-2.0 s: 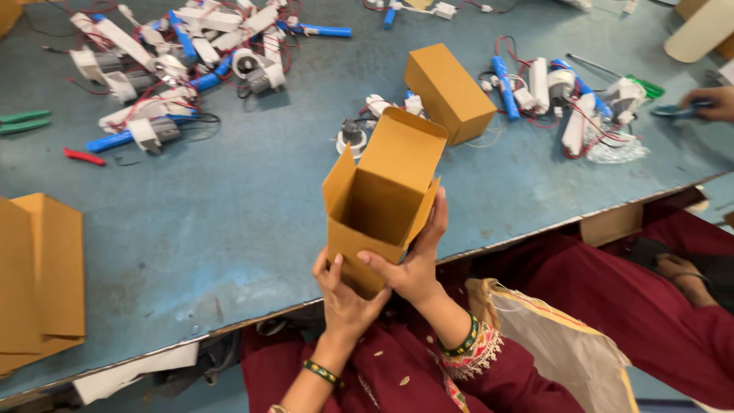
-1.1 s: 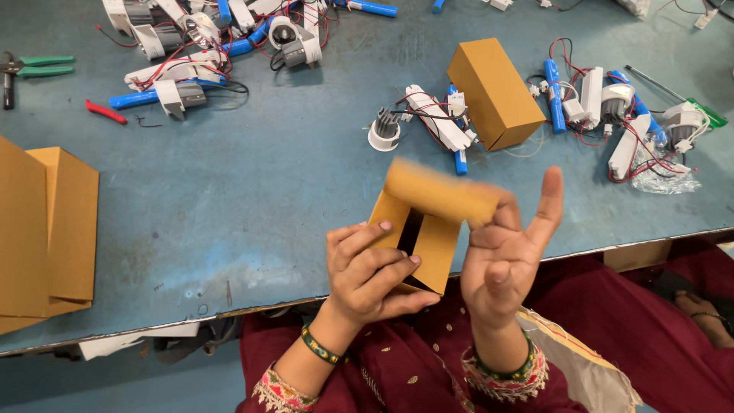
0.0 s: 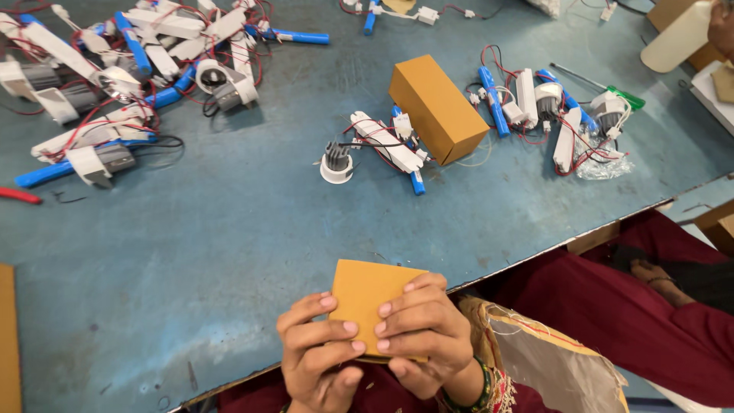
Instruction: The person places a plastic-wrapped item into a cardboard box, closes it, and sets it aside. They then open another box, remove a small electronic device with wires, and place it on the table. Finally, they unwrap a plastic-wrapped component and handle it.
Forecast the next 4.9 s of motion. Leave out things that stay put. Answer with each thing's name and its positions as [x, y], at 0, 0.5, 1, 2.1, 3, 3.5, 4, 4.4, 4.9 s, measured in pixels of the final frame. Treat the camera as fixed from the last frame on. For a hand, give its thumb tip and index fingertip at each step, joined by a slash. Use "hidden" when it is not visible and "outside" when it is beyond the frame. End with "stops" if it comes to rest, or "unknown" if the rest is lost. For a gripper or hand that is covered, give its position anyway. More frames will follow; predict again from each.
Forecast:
brown cardboard box: [376, 304] [366, 289] [235, 353] [20, 325] stops
brown cardboard box: [438, 109] [438, 109] [438, 109] [438, 109] [438, 109] [438, 109] [461, 108] [454, 200] [365, 231]
left hand: [365, 372]/[359, 345] [393, 324]/[370, 305] [241, 385]/[146, 342] [221, 343]/[193, 317] [181, 282]/[165, 262] [354, 298]/[344, 279] [353, 299]/[344, 279] [354, 300]/[346, 281] [334, 290]/[326, 277]
right hand: [392, 361]/[384, 344] [417, 316]/[404, 304] [423, 360]/[404, 311] [372, 270]/[371, 264] [368, 281]/[370, 276] [434, 160]/[491, 128] [466, 121]/[510, 77] [462, 223]/[481, 155] [375, 267]/[401, 203]

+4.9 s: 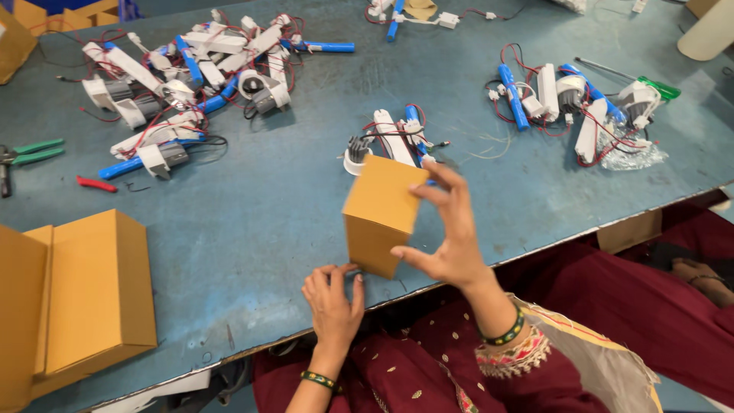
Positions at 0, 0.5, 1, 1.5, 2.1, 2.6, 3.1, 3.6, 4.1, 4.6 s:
brown cardboard box: [382, 215] [374, 215] [388, 226] [384, 216] [387, 211] [400, 212] [394, 212] stops
left hand: [358, 278]/[351, 266] [335, 259]/[305, 235] [406, 248]/[423, 186] [329, 175]/[349, 128] [336, 224]/[330, 191] [428, 240]/[418, 210] [404, 260]/[382, 217] [415, 242]/[402, 220] [412, 245]/[349, 218] [410, 252]/[354, 224]
right hand: [391, 247]/[413, 186] [380, 252]/[415, 202] [387, 254]/[416, 203] [392, 249]/[421, 196] [386, 252]/[425, 204] [434, 217]/[451, 174] [405, 181]/[405, 150] [403, 182]/[398, 161] [402, 192]/[403, 154] [429, 185]/[410, 171]

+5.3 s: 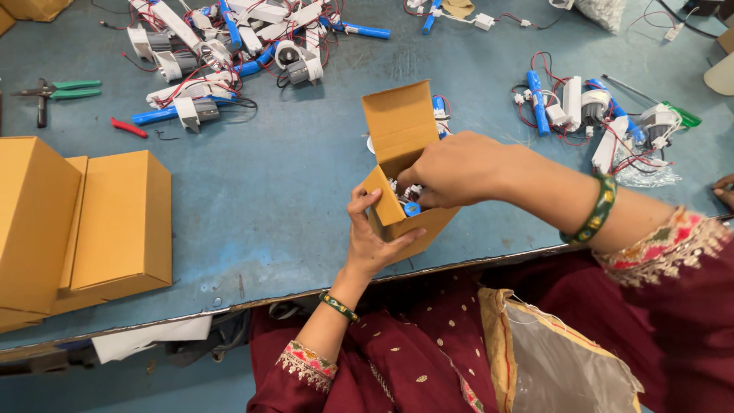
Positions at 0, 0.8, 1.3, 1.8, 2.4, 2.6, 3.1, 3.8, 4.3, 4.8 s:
brown cardboard box: [411, 195] [411, 192] [408, 195] [409, 193] [422, 185] [424, 182] [426, 183] [428, 205] [387, 180] [365, 133]
blue battery and white driver bundle with wires: [409, 198] [408, 198] [408, 201] [413, 199] [427, 185] [430, 177] [433, 176] [401, 171] [295, 184] [281, 218]
left hand: [422, 233]/[374, 193] [423, 235]/[376, 194] [419, 233]/[372, 196] [423, 237]/[374, 199] [428, 239]/[381, 203] [430, 240]/[382, 198] [435, 241]/[382, 184] [429, 200]/[413, 159] [317, 183]/[300, 160] [275, 205]/[289, 178]
right hand: [425, 206]/[402, 191] [425, 205]/[409, 195] [420, 204]/[403, 196] [429, 196]/[424, 182] [446, 161]/[444, 136] [461, 146]/[457, 123] [458, 141]/[458, 118] [459, 167]/[455, 101] [420, 213]/[400, 142] [401, 143]/[322, 116]

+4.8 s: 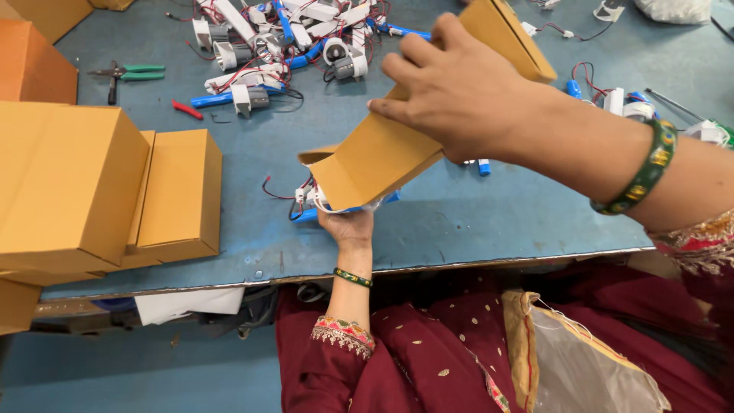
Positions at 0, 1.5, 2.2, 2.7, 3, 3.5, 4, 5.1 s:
brown cardboard box: [419, 120] [477, 173] stops
blue battery and white driver bundle with wires: [319, 203] [308, 134] [338, 133] [333, 168] [326, 182] [320, 185] [321, 184] [328, 182]
plastic-wrapped round lamp: hidden [367, 188] [383, 201] [380, 213] stops
left hand: [314, 191]/[329, 166] [276, 137]/[290, 109] [306, 134]/[319, 111] [305, 158]/[315, 146] [298, 178]/[311, 160] [298, 176]/[310, 162] [296, 180]/[307, 165] [304, 180]/[318, 157]
right hand: [450, 134]/[378, 104] [376, 218]/[376, 205] [394, 220]/[399, 212] [394, 223]/[400, 209] [396, 227]/[400, 199] [393, 230]/[399, 204] [393, 232]/[401, 205] [382, 238]/[393, 197]

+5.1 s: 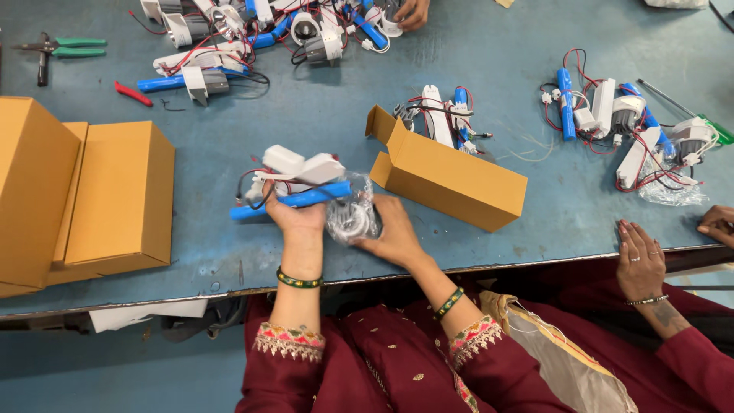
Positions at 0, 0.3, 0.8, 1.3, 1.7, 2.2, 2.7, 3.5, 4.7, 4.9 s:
brown cardboard box: [453, 180] [453, 180] [453, 180] [453, 180] [466, 164] [538, 155] [561, 158] stops
blue battery and white driver bundle with wires: [295, 180] [305, 167] [328, 166] [345, 141] [352, 147] [354, 151] [351, 152] [410, 136] stops
plastic-wrapped round lamp: [351, 216] [357, 214] [364, 215] [386, 186] [399, 193] stops
left hand: [267, 179]/[284, 152] [272, 157]/[290, 149] [296, 154]/[312, 147] [315, 122]/[335, 117] [325, 123]/[346, 122] [336, 128]/[352, 128] [342, 125]/[359, 125] [405, 114]/[409, 116] [409, 107]/[403, 122] [407, 114]/[398, 127]
right hand: [354, 241]/[366, 197] [352, 237]/[358, 203] [349, 237]/[370, 180] [402, 167]/[401, 159] [440, 169]/[472, 119] [536, 184]/[576, 144] [476, 192]/[497, 160] [410, 220]/[430, 192] stops

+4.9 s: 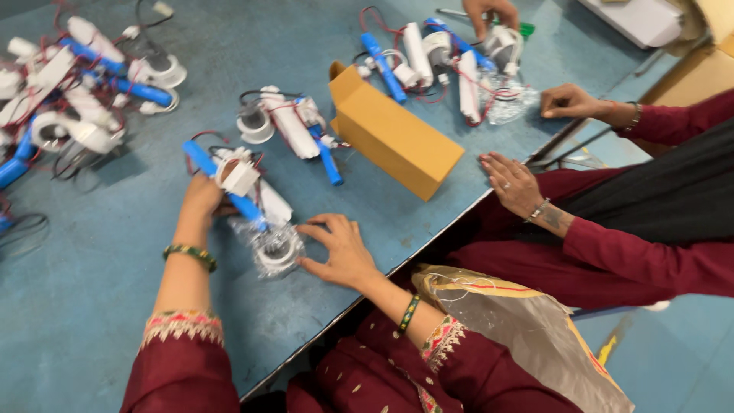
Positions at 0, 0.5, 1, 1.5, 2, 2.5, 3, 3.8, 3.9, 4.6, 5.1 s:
plastic-wrapped round lamp: [275, 249] [282, 242] [272, 253] [271, 258] [271, 258] [283, 247] [282, 250] [282, 245] [282, 242] [288, 260] [286, 266]
left hand: [237, 157]/[240, 171] [140, 215]/[168, 202] [283, 273]/[264, 244] [279, 302]/[284, 293] [276, 294]/[241, 275] [310, 291]/[298, 261] [301, 285]/[298, 275] [290, 276]/[282, 267] [289, 275]/[282, 267] [291, 283]/[262, 259] [309, 281]/[256, 246]
right hand: [301, 262]/[300, 228] [307, 255]/[308, 218] [300, 265]/[296, 240] [306, 260]/[308, 252] [313, 264]/[302, 242] [320, 263]/[318, 249] [312, 260]/[302, 238] [281, 243]/[284, 214] [282, 239]/[286, 213] [316, 224]/[305, 226] [307, 242]/[304, 220]

